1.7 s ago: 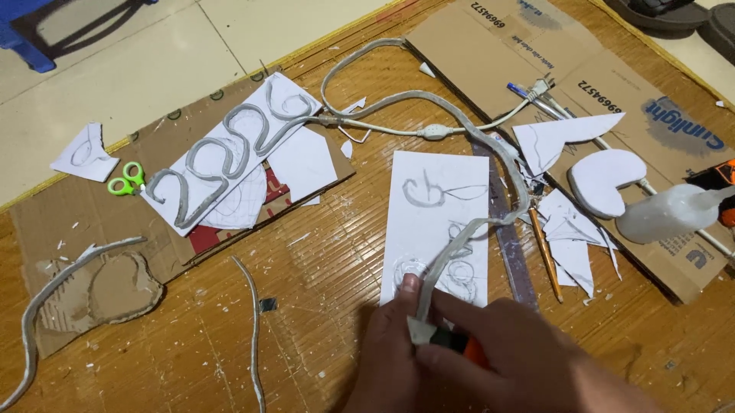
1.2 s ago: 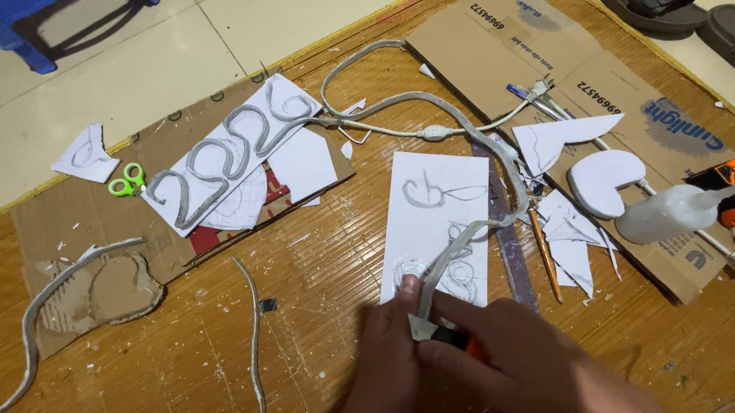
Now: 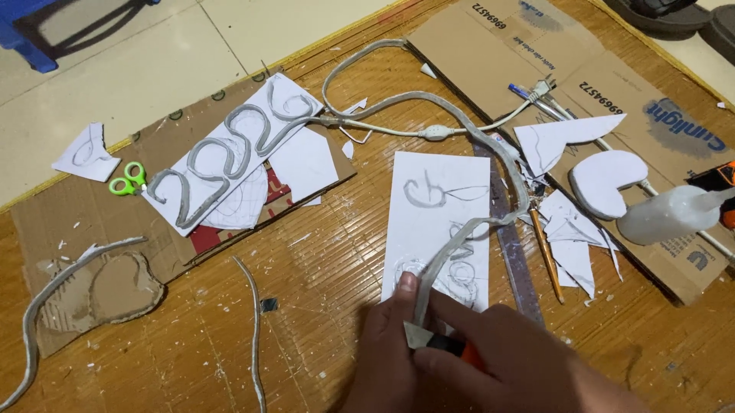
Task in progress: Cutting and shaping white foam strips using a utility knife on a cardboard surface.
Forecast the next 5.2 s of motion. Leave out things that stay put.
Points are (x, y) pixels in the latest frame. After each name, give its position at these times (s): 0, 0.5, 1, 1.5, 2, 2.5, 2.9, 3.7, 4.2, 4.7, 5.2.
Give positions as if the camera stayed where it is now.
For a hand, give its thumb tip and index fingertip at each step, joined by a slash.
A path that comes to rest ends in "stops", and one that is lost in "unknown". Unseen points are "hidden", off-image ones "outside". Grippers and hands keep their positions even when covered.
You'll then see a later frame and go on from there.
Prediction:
orange and black utility knife: (447, 344) (449, 345) (448, 337) (447, 334) (448, 338) (449, 340) (449, 335) (453, 330) (451, 333) (459, 330) (458, 329)
left hand: (402, 283)/(436, 322) (401, 282)/(429, 327) (401, 284)/(437, 317) (403, 284)/(437, 321) (404, 283)/(439, 316) (402, 281)/(441, 318) (402, 283)/(438, 318) (404, 283)/(438, 321) (401, 282)/(438, 315) (406, 283)/(444, 308) (407, 285)/(441, 317)
right hand: (423, 353)/(406, 331) (423, 353)/(413, 334) (426, 351)/(414, 325) (425, 349)/(404, 302) (427, 347)/(407, 306) (425, 354)/(405, 318) (426, 346)/(408, 317) (427, 341)/(406, 308) (426, 343)/(410, 318) (441, 347)/(428, 340) (435, 345)/(422, 336)

